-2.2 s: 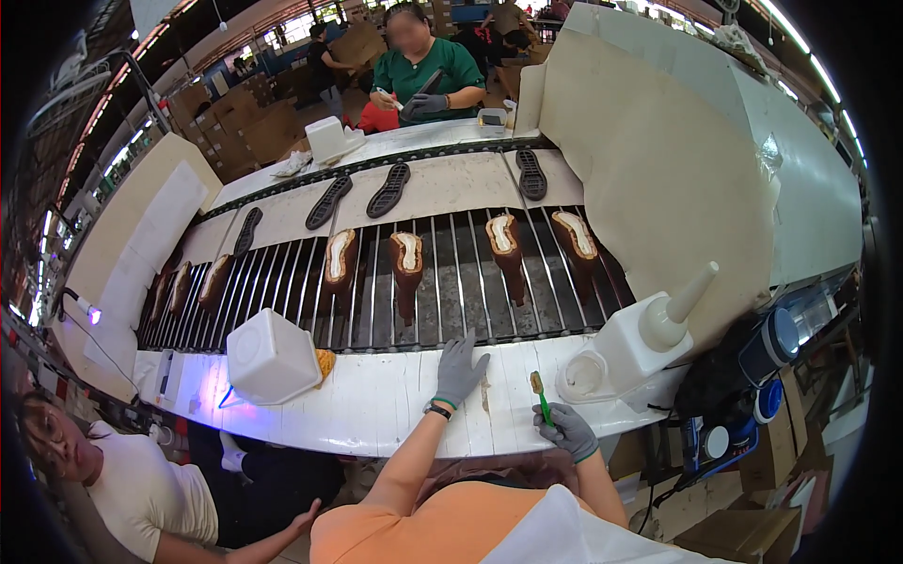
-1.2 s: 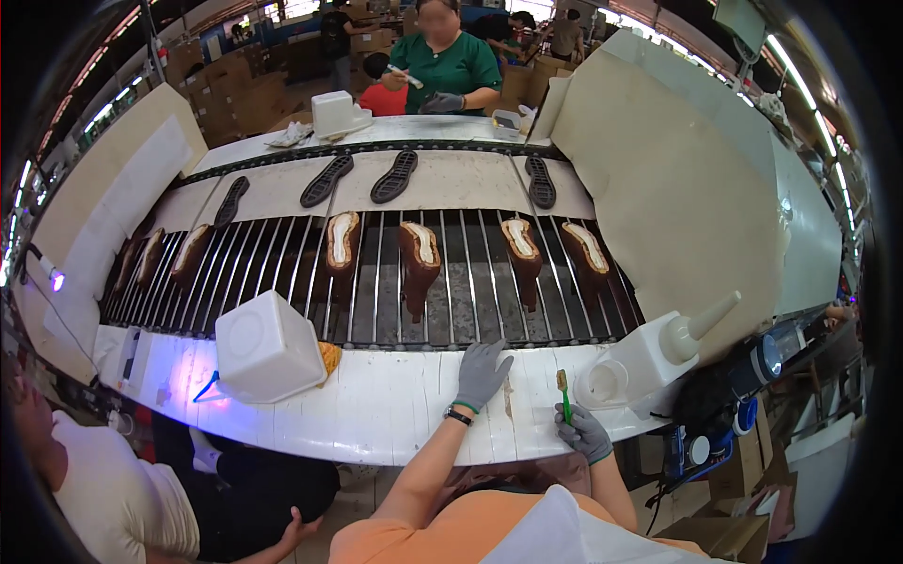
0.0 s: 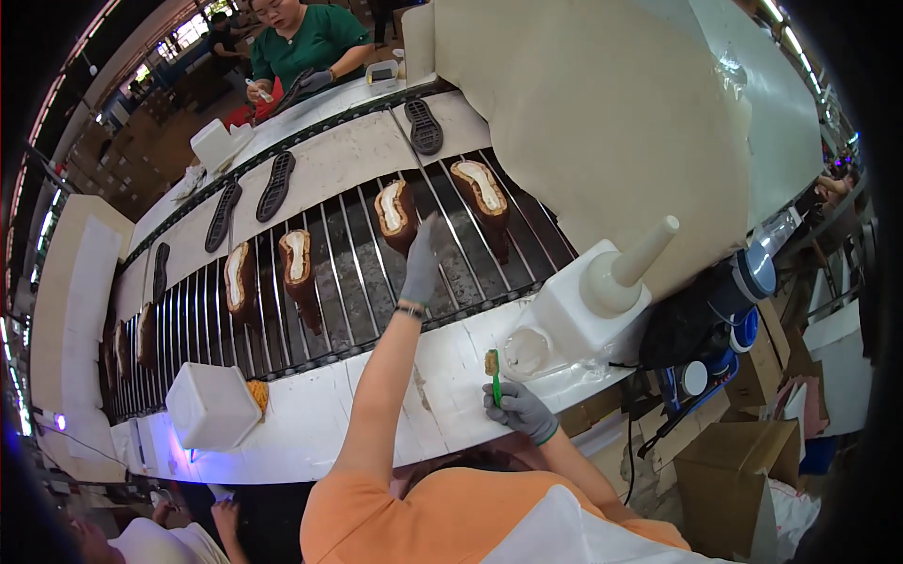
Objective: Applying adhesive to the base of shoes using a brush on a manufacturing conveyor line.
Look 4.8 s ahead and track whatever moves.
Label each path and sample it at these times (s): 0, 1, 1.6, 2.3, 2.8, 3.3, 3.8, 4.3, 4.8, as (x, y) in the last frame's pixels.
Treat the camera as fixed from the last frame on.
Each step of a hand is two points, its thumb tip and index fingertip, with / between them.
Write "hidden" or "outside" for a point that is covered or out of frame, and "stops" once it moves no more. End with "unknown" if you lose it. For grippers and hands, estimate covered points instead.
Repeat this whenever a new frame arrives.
green toothbrush-style glue brush: (495, 382) (488, 394) (530, 366) (552, 352) (555, 358) (570, 363) (570, 363) (570, 363) (556, 353)
brown leather boot without sole: (483, 199) (491, 201) (367, 347) (381, 426) (392, 426) (394, 423) (390, 422) (394, 421) (419, 429)
left hand: (422, 222)/(435, 216) (465, 165)/(481, 165) (322, 373)/(328, 334) (418, 433)/(383, 415) (433, 433)/(400, 409) (441, 426)/(406, 398) (434, 425)/(402, 405) (441, 426)/(403, 402) (453, 443)/(418, 414)
right hand: (504, 400)/(482, 390) (498, 402)/(476, 396) (550, 389)/(541, 382) (557, 372)/(565, 367) (573, 373)/(574, 366) (524, 446)/(519, 446) (576, 394)/(573, 386) (530, 443)/(536, 430) (563, 367)/(568, 360)

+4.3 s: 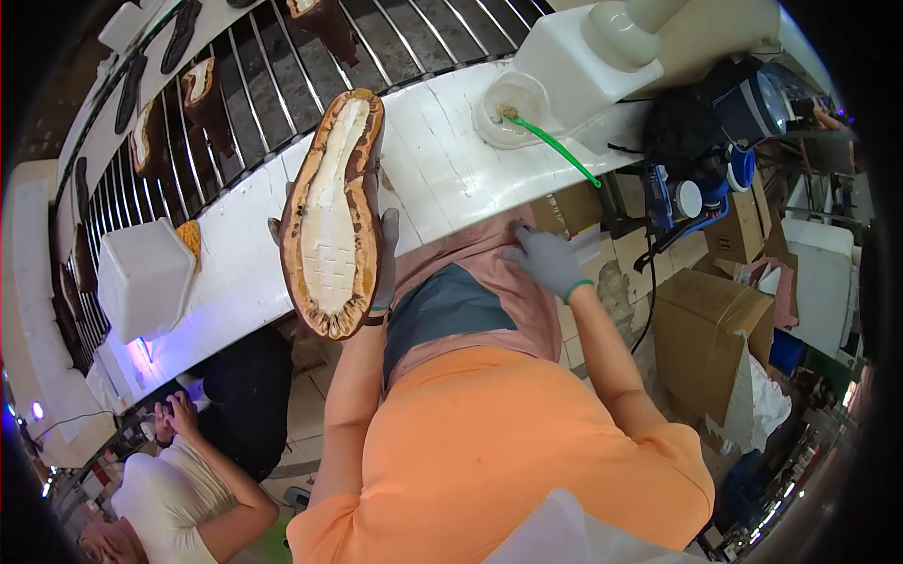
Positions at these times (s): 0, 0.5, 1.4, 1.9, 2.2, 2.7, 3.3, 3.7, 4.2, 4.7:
green toothbrush-style glue brush: (552, 142) (534, 129) (548, 138) (478, 194) (475, 234) (460, 108) (456, 94) (473, 177) (481, 255) (423, 145)
brown leather boot without sole: (334, 214) (368, 222) (370, 218) (404, 210) (416, 212) (414, 206) (411, 208) (410, 214) (402, 235) (391, 170)
left hand: (396, 214)/(344, 188) (415, 235)/(364, 199) (427, 222)/(371, 176) (418, 233)/(374, 204) (414, 221)/(386, 200) (438, 220)/(397, 213) (439, 218)/(390, 214) (432, 210)/(378, 190) (442, 243)/(379, 167) (398, 239)/(408, 135)
right hand: (510, 240)/(514, 224) (549, 136)/(555, 127) (555, 148)/(546, 150) (496, 203)/(481, 193) (485, 241)/(469, 221) (469, 125)/(465, 114) (465, 110)/(463, 108) (486, 196)/(474, 186) (486, 277)/(463, 251) (457, 146)/(413, 123)

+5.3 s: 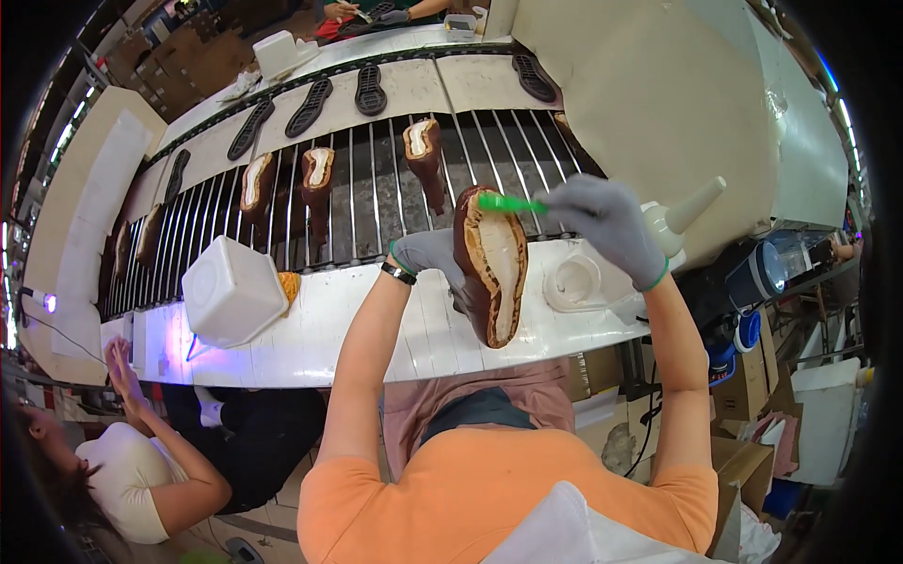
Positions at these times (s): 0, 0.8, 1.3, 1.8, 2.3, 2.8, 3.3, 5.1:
green toothbrush-style glue brush: (525, 206) (587, 269) (585, 296) (588, 282) (570, 285) (551, 201) (567, 276) (553, 339)
brown leather boot without sole: (488, 266) (451, 249) (461, 329) (503, 321) (522, 314) (526, 312) (521, 322) (520, 383)
left hand: (461, 293)/(499, 259) (439, 271)/(445, 239) (430, 293)/(476, 297) (469, 275)/(494, 274) (499, 277)/(505, 258) (525, 310)/(501, 260) (510, 299)/(509, 269) (560, 396)/(561, 360)
right hand: (552, 221)/(545, 207) (591, 289)/(589, 279) (595, 310)/(595, 307) (605, 300)/(595, 294) (591, 298)/(586, 277) (580, 223)/(575, 206) (598, 277)/(587, 266) (577, 340)/(560, 324)

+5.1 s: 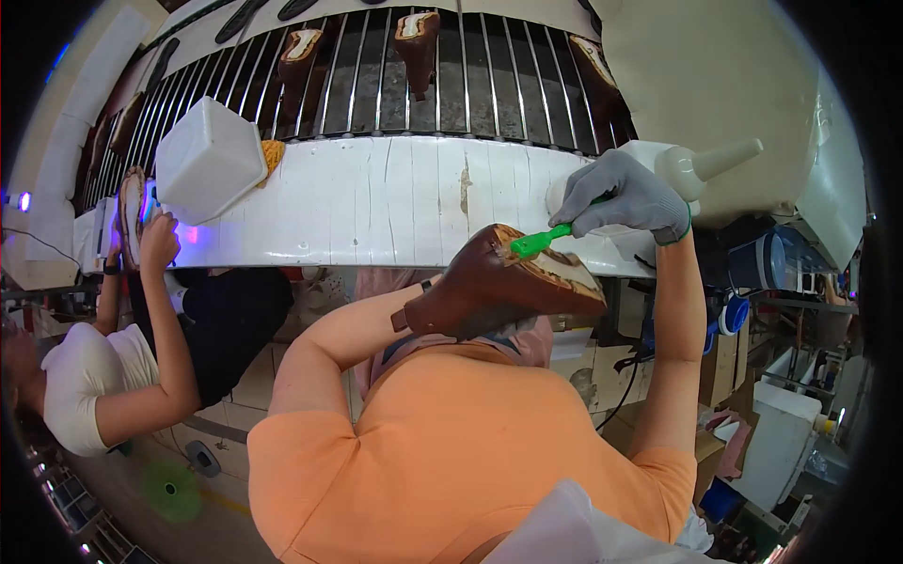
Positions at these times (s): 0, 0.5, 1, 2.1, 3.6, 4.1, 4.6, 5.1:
green toothbrush-style glue brush: (552, 235) (558, 243) (557, 225) (593, 201) (607, 208) (583, 206) (582, 201) (592, 234)
brown leather boot without sole: (504, 282) (499, 273) (476, 217) (464, 200) (474, 188) (504, 237) (511, 242) (506, 254)
left hand: (546, 306)/(553, 266) (539, 292)/(547, 258) (472, 143)/(499, 160) (465, 139)/(486, 160) (458, 128)/(491, 134) (502, 164)/(525, 187) (511, 174)/(528, 193) (517, 186)/(534, 204)
right hand: (579, 242)/(563, 220) (584, 251)/(570, 228) (586, 233)/(578, 218) (618, 218)/(612, 207) (595, 223)/(598, 220) (604, 212)/(598, 202) (604, 212)/(600, 206) (612, 241)/(609, 227)

